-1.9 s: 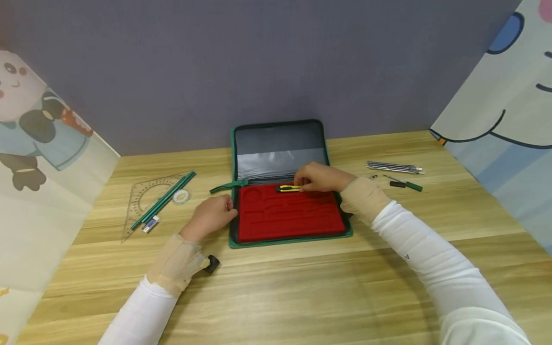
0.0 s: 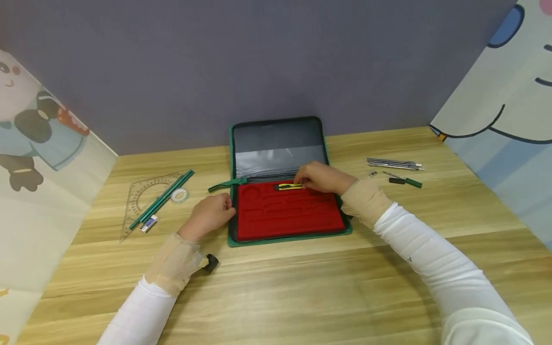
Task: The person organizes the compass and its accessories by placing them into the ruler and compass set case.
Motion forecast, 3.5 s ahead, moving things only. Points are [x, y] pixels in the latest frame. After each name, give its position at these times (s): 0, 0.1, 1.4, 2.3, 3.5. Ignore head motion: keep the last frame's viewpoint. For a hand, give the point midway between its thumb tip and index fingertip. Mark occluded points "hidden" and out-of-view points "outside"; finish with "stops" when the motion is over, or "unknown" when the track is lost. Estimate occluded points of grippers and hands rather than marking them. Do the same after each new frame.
right hand: [301, 186] [301, 186] [367, 169] [375, 176] [329, 174]

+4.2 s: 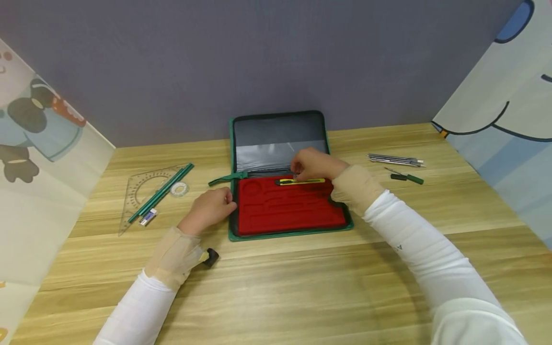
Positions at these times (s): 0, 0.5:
small metal pencil sharpener: [295, 176] [279, 179]
right hand: [297, 178] [281, 179]

